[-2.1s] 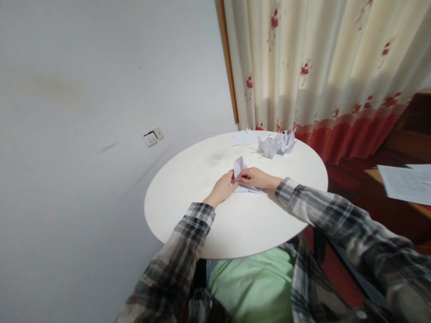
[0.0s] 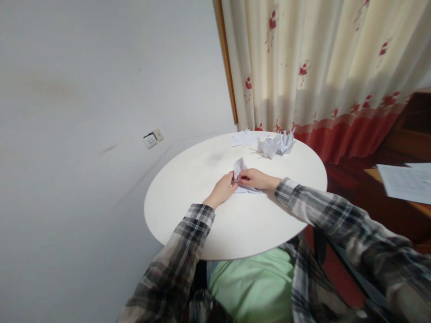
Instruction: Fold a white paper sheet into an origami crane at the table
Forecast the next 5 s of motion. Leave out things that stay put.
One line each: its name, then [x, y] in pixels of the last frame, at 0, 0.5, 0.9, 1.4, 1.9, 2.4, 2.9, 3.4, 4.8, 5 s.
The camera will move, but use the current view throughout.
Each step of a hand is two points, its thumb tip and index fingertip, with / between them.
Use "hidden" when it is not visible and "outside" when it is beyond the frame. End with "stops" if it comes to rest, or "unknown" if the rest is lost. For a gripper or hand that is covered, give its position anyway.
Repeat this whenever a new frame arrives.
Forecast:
left hand: [237, 183]/[238, 179] [237, 183]/[238, 179] [237, 183]/[238, 179] [237, 183]/[238, 179] [237, 183]/[238, 179] [238, 179]/[235, 171] [237, 177]/[232, 166] [238, 179]/[232, 166] [238, 180]/[238, 176] [237, 180]/[237, 176]

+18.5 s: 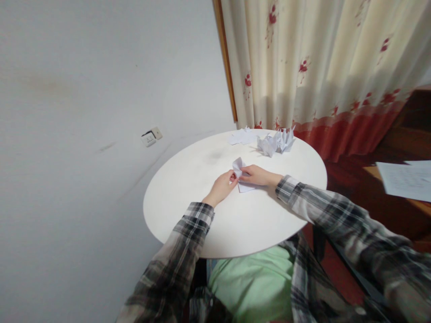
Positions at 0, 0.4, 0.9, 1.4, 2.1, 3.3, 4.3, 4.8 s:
left hand: [239, 179]/[238, 179] [239, 179]/[238, 180] [238, 179]/[237, 180] [238, 179]/[237, 179] [234, 178]/[233, 179] [229, 178]/[230, 175] stops

